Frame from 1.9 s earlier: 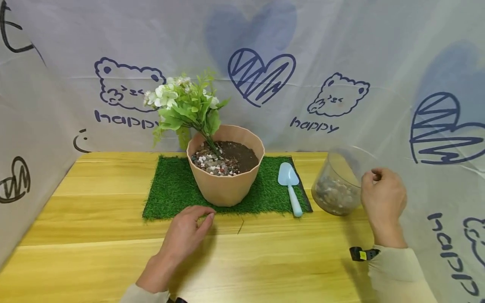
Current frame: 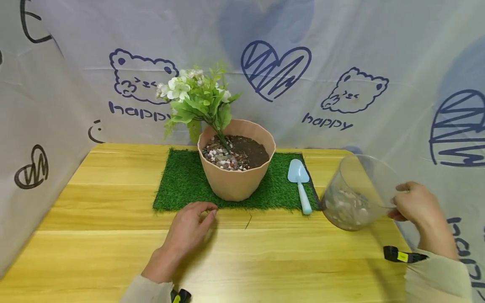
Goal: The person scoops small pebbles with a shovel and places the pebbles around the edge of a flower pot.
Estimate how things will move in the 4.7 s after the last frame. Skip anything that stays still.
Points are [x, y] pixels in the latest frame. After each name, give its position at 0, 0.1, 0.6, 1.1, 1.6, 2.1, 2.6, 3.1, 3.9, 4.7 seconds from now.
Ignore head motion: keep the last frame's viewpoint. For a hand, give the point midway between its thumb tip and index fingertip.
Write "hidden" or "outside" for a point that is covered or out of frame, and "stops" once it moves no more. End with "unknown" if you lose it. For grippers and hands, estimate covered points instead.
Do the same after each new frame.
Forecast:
clear plastic container of pebbles: [358, 193] [359, 195] [359, 209] [356, 219] [346, 225] [330, 228] [312, 229] [291, 228] [265, 226] [245, 226]
left hand: [216, 207] [217, 207] [230, 208] [252, 202] [253, 203] [248, 206] [241, 210] [238, 208] [222, 205] [210, 197]
right hand: [390, 191] [390, 193] [385, 199] [375, 205] [366, 208] [345, 208] [327, 206] [307, 204] [283, 201] [267, 199]

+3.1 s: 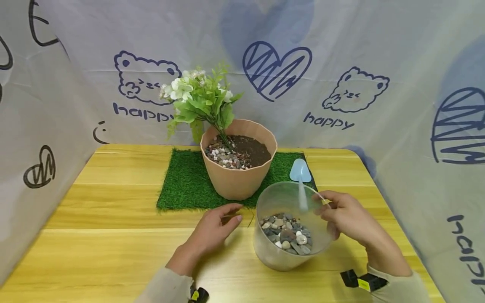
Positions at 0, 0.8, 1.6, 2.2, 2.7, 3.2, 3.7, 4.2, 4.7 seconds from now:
clear plastic container of pebbles: [293, 226] [268, 223] [247, 224] [237, 223] stops
left hand: [240, 207] [225, 204] [213, 196] [206, 194] stops
right hand: [309, 202] [285, 199] [269, 198] [262, 195] [259, 194] [258, 196] [260, 196] [276, 192] [299, 188]

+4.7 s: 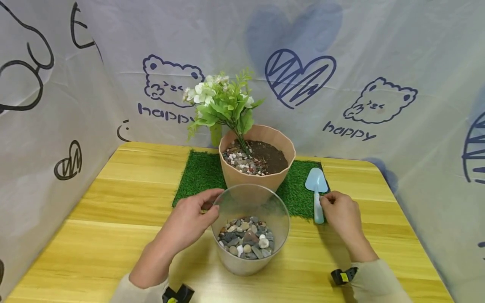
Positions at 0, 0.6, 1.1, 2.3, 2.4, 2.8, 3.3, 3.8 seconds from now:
small light blue shovel: [317, 193] [317, 193] [317, 192] [323, 187] [323, 186] [324, 186] [328, 184] [341, 172]
right hand: [316, 197] [312, 207] [317, 207] [327, 187] [327, 186] [328, 184] [335, 178] [359, 169]

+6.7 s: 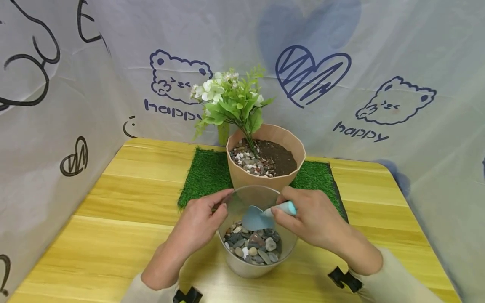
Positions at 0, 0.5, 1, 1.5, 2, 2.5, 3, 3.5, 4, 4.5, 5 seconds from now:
small light blue shovel: [268, 215] [260, 215] [251, 220] [248, 227] [251, 233] [255, 236] [256, 235] [266, 237] [270, 230] [267, 227] [270, 226]
scoopful of small gray and white pebbles: hidden hidden hidden hidden hidden hidden hidden [239, 248] [237, 243] [234, 239] [233, 238]
right hand: [274, 207] [267, 209] [254, 211] [253, 218] [258, 222] [261, 224] [261, 223] [275, 221] [283, 216] [281, 214] [285, 212]

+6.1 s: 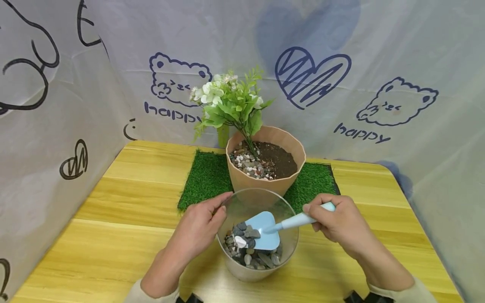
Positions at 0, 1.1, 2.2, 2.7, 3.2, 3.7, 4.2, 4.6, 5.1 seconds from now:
small light blue shovel: [282, 226] [302, 144] [296, 145] [309, 149] [296, 196] [277, 216] [276, 224] [274, 224] [270, 229]
scoopful of small gray and white pebbles: [245, 235] [274, 142] [263, 152] stops
large reddish-brown pebble: hidden [257, 244] [257, 244] [257, 244] [257, 244] [257, 244] [257, 244] [255, 248] [249, 252]
right hand: [302, 210] [316, 140] [305, 142] [325, 145] [312, 183] [283, 208] [280, 212] [278, 212] [275, 214]

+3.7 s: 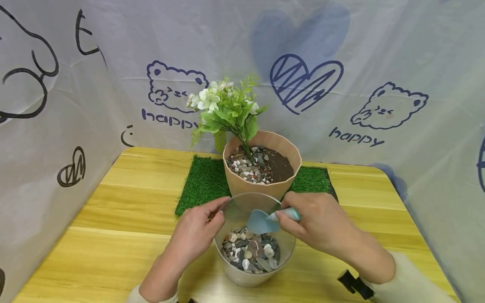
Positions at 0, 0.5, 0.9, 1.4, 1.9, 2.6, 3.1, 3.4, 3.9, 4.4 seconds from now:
small light blue shovel: [274, 219] [272, 227] [271, 227] [266, 232] [262, 237] [265, 242] [265, 241] [266, 240] [268, 239] [273, 230]
large reddish-brown pebble: [255, 247] [255, 247] [253, 251] [246, 255] [241, 264] [242, 266] [241, 264] [239, 263] [238, 261] [240, 247]
right hand: [279, 211] [276, 215] [275, 215] [271, 217] [269, 220] [271, 221] [275, 218] [278, 215] [282, 214] [291, 207]

